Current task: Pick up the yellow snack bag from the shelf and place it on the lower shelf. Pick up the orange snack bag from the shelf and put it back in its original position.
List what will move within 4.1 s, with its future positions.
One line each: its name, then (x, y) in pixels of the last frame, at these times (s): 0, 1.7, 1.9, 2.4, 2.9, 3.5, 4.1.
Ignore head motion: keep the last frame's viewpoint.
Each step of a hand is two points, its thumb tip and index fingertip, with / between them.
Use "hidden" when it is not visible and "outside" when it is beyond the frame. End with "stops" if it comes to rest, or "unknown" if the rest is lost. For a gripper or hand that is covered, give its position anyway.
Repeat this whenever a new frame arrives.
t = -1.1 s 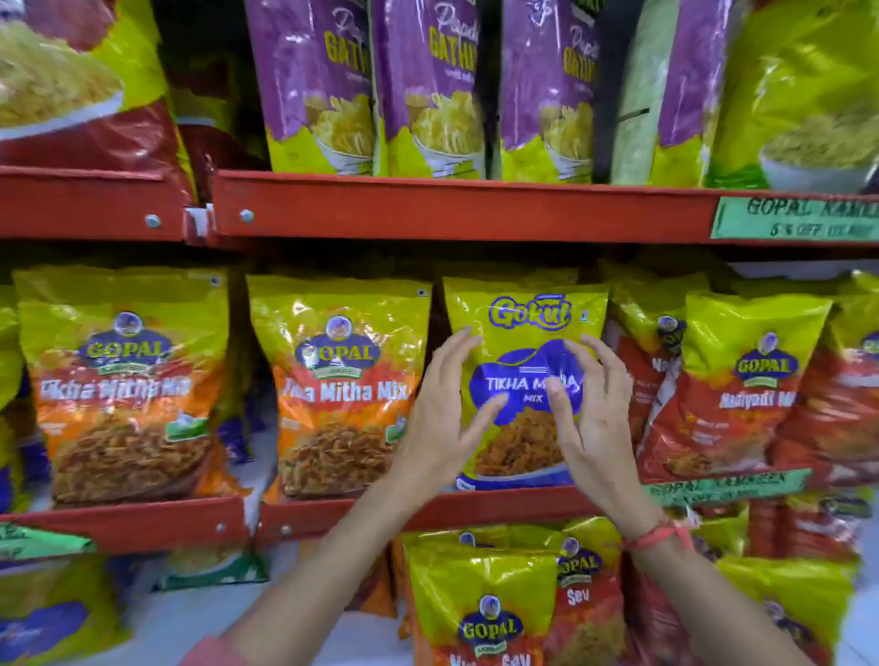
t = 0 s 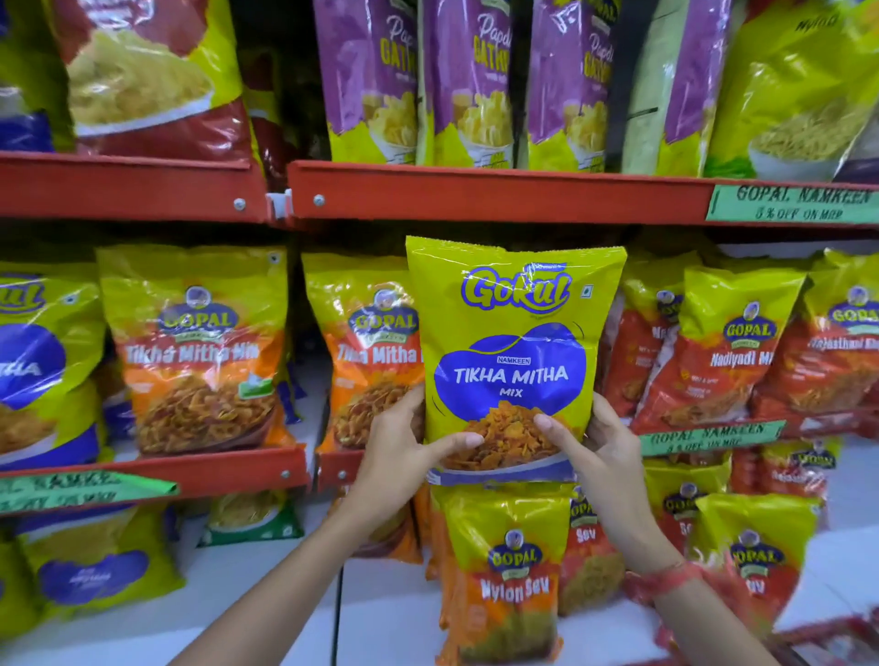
yellow and blue Gokul Tikha Mitha snack bag: (510, 364) (308, 610) stops
orange and yellow Gopal Tikha Mitha snack bag: (199, 352) (199, 352) (199, 352) (203, 351) (185, 338) (454, 335) (550, 346)
left hand: (482, 441)/(460, 389) (234, 565)/(268, 616) (189, 471)/(246, 503) (175, 394)/(162, 379) (135, 414)/(103, 363) (421, 405)/(402, 377) (528, 390)/(517, 375)
right hand: (544, 424)/(549, 393) (319, 563)/(319, 606) (285, 457)/(298, 477) (222, 395)/(254, 366) (227, 412)/(235, 379) (509, 406)/(503, 373) (583, 389)/(585, 370)

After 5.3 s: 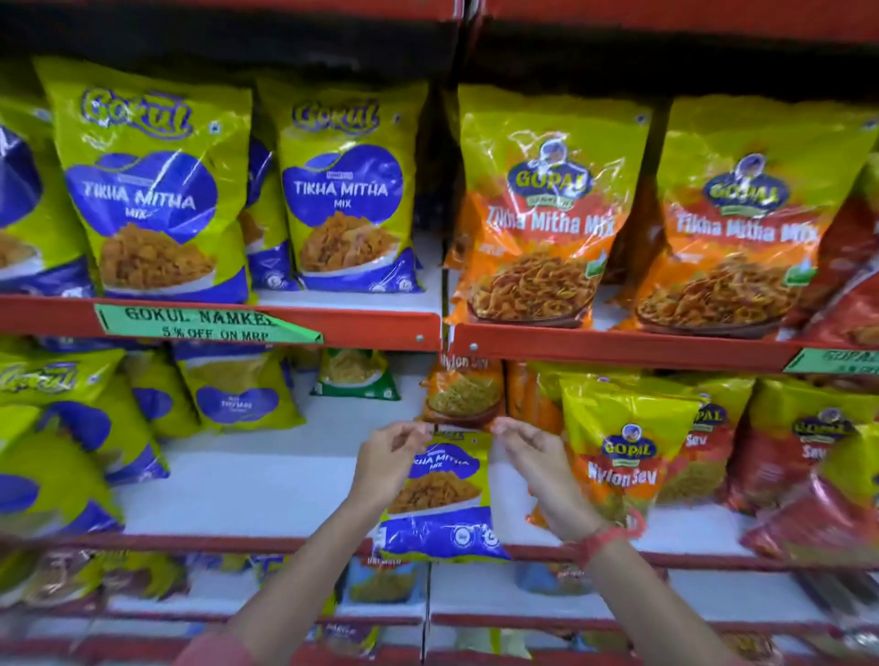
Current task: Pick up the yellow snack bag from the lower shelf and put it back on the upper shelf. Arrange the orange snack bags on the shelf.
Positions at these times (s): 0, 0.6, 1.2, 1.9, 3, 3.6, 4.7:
yellow and blue Gokul Tikha Mitha snack bag: (439, 492) (435, 489) (418, 469) (347, 168) (336, 201) (344, 196) (425, 179)
left hand: (424, 432)/(433, 438) (400, 470)/(401, 492) (367, 481)/(376, 469) (274, 210)/(278, 186) (229, 90)/(221, 86) (340, 208)/(313, 152) (745, 167)/(719, 99)
right hand: (499, 432)/(491, 425) (452, 475)/(470, 498) (449, 486)/(447, 474) (400, 211)/(397, 193) (425, 117)/(430, 110) (357, 209)/(388, 163) (853, 163)/(853, 154)

